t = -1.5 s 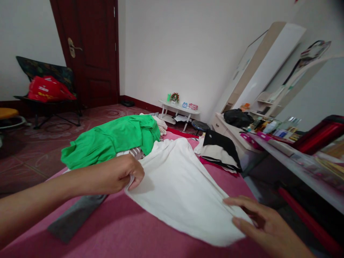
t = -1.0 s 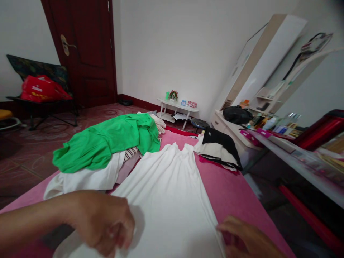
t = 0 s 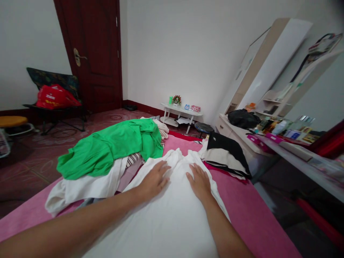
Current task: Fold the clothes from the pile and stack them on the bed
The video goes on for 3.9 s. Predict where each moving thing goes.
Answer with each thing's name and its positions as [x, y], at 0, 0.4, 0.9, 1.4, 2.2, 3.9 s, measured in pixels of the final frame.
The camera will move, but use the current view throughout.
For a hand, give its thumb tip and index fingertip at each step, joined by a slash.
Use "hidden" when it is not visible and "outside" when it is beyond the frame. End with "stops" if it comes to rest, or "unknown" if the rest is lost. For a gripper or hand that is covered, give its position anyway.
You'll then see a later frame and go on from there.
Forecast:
white sleeveless top: [169, 211] [171, 210] [168, 225] [166, 221] [166, 209] [172, 203]
left hand: [167, 177]/[171, 166] [179, 159]/[175, 158] [182, 207]/[186, 205] [184, 176]/[186, 171] [171, 139]/[166, 133] [168, 149]/[173, 143]
right hand: [189, 173]/[190, 165] [193, 173]/[191, 168] [198, 175]/[193, 168] [197, 174]/[193, 169] [197, 173]/[194, 170] [192, 155]/[194, 145]

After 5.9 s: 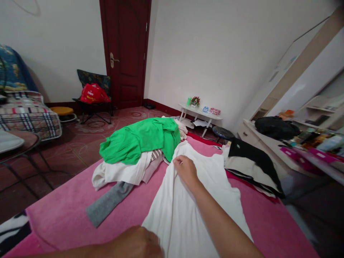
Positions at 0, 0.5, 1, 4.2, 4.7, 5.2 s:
white sleeveless top: [191, 211] [194, 210] [203, 217] [205, 226] [204, 234] [188, 214]
right hand: [175, 161]/[175, 163] [187, 158]/[185, 159] [205, 189]/[203, 184] outside unknown

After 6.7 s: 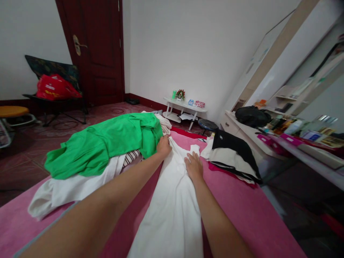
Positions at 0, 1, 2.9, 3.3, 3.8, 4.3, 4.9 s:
white sleeveless top: [173, 201] [173, 211] [181, 224] [177, 197] [177, 194] [177, 195] [203, 158]
left hand: [169, 145]/[170, 138] [184, 147]/[184, 143] [169, 197]/[165, 206] [170, 181]/[164, 169] [165, 167]/[165, 162] [175, 170]/[171, 162] [182, 153]/[187, 154]
right hand: [187, 158]/[187, 154] [185, 157]/[188, 153] [205, 198]/[200, 195] [199, 188]/[200, 184] [202, 174]/[201, 176] [193, 172]/[196, 172] [218, 172]/[213, 160]

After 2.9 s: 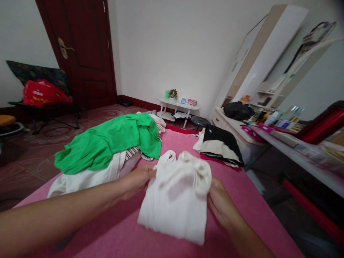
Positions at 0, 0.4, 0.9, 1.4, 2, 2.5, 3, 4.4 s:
white sleeveless top: [176, 197] [173, 182] [173, 182] [174, 182] [192, 147] [184, 165] stops
left hand: [165, 177]/[163, 186] [167, 169]/[161, 161] [162, 160]/[162, 156] [171, 161]/[167, 155] [175, 145]/[179, 145] [171, 169]/[174, 164] [174, 165]/[179, 163] [182, 153]/[178, 160]
right hand: [194, 177]/[191, 177] [191, 173]/[193, 171] [194, 163]/[193, 165] [186, 162]/[189, 162] [204, 157]/[200, 148] [198, 176]/[197, 170] [202, 177]/[198, 174] [196, 145]/[197, 142]

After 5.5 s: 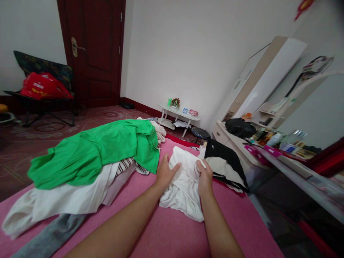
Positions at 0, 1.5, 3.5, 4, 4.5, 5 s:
white sleeveless top: [184, 183] [181, 185] [184, 172] [183, 176] [195, 181] [239, 135]
left hand: [179, 164]/[170, 153] [174, 173]/[166, 171] unknown
right hand: [197, 160]/[196, 161] [193, 178]/[198, 185] [195, 161]/[183, 158] [194, 170]/[194, 164] [193, 171]/[194, 163] [235, 139]/[251, 136]

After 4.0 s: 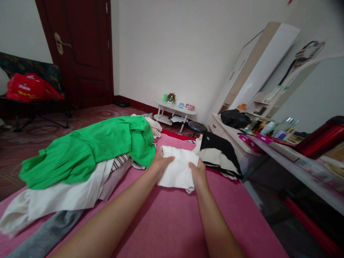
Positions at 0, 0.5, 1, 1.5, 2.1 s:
white sleeveless top: [178, 168] [189, 171] [231, 126] [219, 149] [218, 148]
right hand: [189, 162]/[189, 156] [187, 162]/[188, 155] [228, 129]/[243, 125] [232, 149]/[236, 146] [217, 149]/[224, 146]

